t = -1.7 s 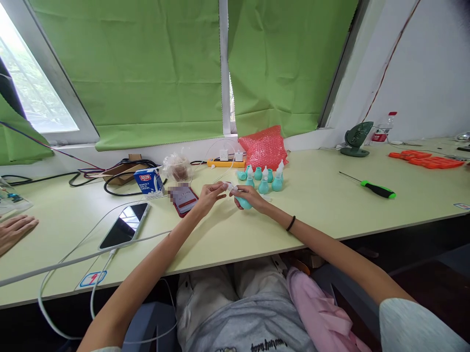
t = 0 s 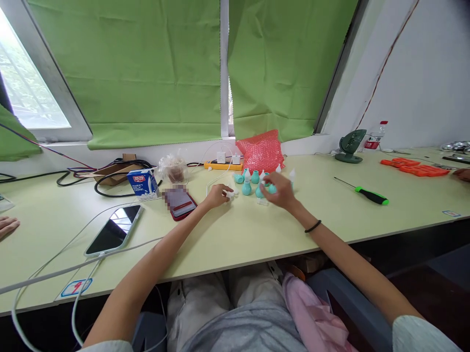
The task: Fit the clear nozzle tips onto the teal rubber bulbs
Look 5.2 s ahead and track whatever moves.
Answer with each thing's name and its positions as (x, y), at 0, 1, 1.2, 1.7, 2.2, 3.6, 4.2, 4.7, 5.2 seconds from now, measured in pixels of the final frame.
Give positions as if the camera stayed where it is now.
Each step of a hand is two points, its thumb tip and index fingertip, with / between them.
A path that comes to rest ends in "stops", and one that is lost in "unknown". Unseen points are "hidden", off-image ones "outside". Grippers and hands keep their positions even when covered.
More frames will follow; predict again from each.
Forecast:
right hand: (262, 188)/(261, 182) (231, 206)/(229, 201) (228, 209)/(224, 204) (230, 205)/(228, 203) (229, 204)/(227, 203) (231, 206)/(227, 207) (232, 208)/(225, 205) (230, 211)/(226, 205) (227, 212)/(226, 204)

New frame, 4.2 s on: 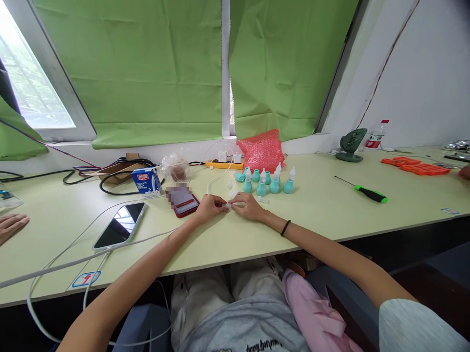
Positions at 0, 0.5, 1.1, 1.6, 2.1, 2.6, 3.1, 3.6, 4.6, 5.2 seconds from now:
left hand: (228, 209)/(228, 207) (229, 209)/(229, 206) (231, 202)/(230, 206) (214, 192)/(218, 188) unknown
right hand: (233, 206)/(227, 202) (231, 208)/(228, 202) (228, 209)/(228, 202) (230, 215)/(231, 212) (233, 205)/(233, 201) (234, 208)/(233, 205) (236, 209)/(237, 206) (238, 207)/(239, 204) stops

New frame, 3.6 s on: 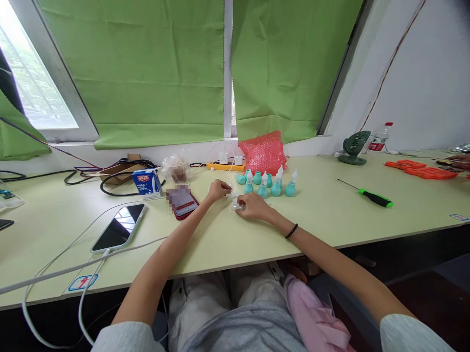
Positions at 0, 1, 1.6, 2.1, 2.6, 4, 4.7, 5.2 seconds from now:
teal rubber bulb: (241, 179) (241, 179) (241, 179) (241, 179) (244, 180) (234, 167) (233, 211) (228, 213)
clear nozzle tip: (236, 206) (235, 205) (235, 206) (239, 206) (241, 206) (242, 203) (247, 194) (239, 209)
left hand: (231, 189)/(230, 187) (230, 189)/(229, 187) (228, 189)/(227, 188) (231, 192)/(230, 189) (246, 175)/(245, 172) (239, 169)/(233, 164) (236, 220)/(239, 207) (235, 217)/(230, 217)
right hand: (239, 210)/(240, 207) (239, 209)/(240, 207) (241, 209)/(239, 205) (245, 210)/(245, 207) (246, 210)/(246, 206) (246, 207)/(247, 204) (248, 198)/(248, 197) (242, 213)/(238, 207)

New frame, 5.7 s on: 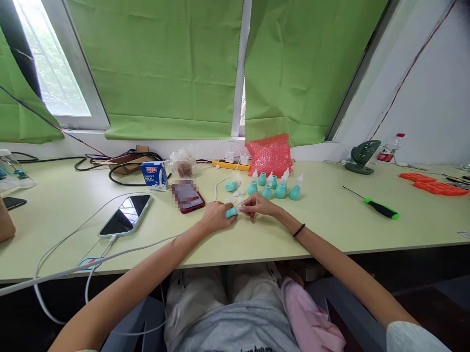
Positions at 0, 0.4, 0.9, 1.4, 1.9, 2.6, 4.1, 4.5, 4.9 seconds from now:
teal rubber bulb: (231, 212) (235, 213) (223, 195) (224, 198) (227, 202) (227, 206) (240, 171) (243, 174) (246, 176)
clear nozzle tip: (239, 208) (241, 211) (229, 189) (231, 193) (237, 197) (236, 199) (242, 159) (245, 162) (248, 165)
left hand: (235, 215)/(231, 212) (240, 216)/(232, 212) (231, 194)/(226, 195) (231, 198)/(229, 198) (236, 202)/(234, 199) (236, 204)/(234, 198) (238, 198)/(237, 189) (236, 198)/(239, 194) (231, 194)/(238, 192)
right hand: (242, 211)/(245, 216) (241, 211)/(246, 217) (245, 190)/(242, 192) (243, 204)/(238, 198) (243, 195)/(241, 192) (242, 198)/(240, 196) (240, 160)/(240, 159) (246, 164)/(247, 160) (244, 171)/(244, 169)

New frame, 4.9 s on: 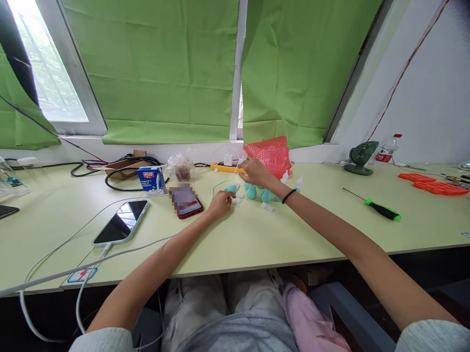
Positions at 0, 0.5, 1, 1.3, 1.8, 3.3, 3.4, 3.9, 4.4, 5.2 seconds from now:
clear nozzle tip: (267, 207) (265, 206) (238, 203) (239, 204) (240, 203) (240, 203) (239, 203) (238, 198) stops
left hand: (230, 198)/(237, 196) (239, 205)/(242, 205) (234, 200)/(236, 199) (238, 205)/(238, 201) (238, 202)/(238, 198) (229, 196)/(231, 195) (228, 196)/(231, 195) (234, 199)/(233, 194) (237, 199)/(237, 194) (238, 199)/(241, 195)
right hand: (243, 175)/(242, 172) (266, 210)/(262, 206) (240, 200)/(235, 200) (240, 202)/(236, 200) (241, 201)/(235, 198) (242, 202)/(235, 197) (242, 202)/(235, 197) (241, 197)/(237, 194) stops

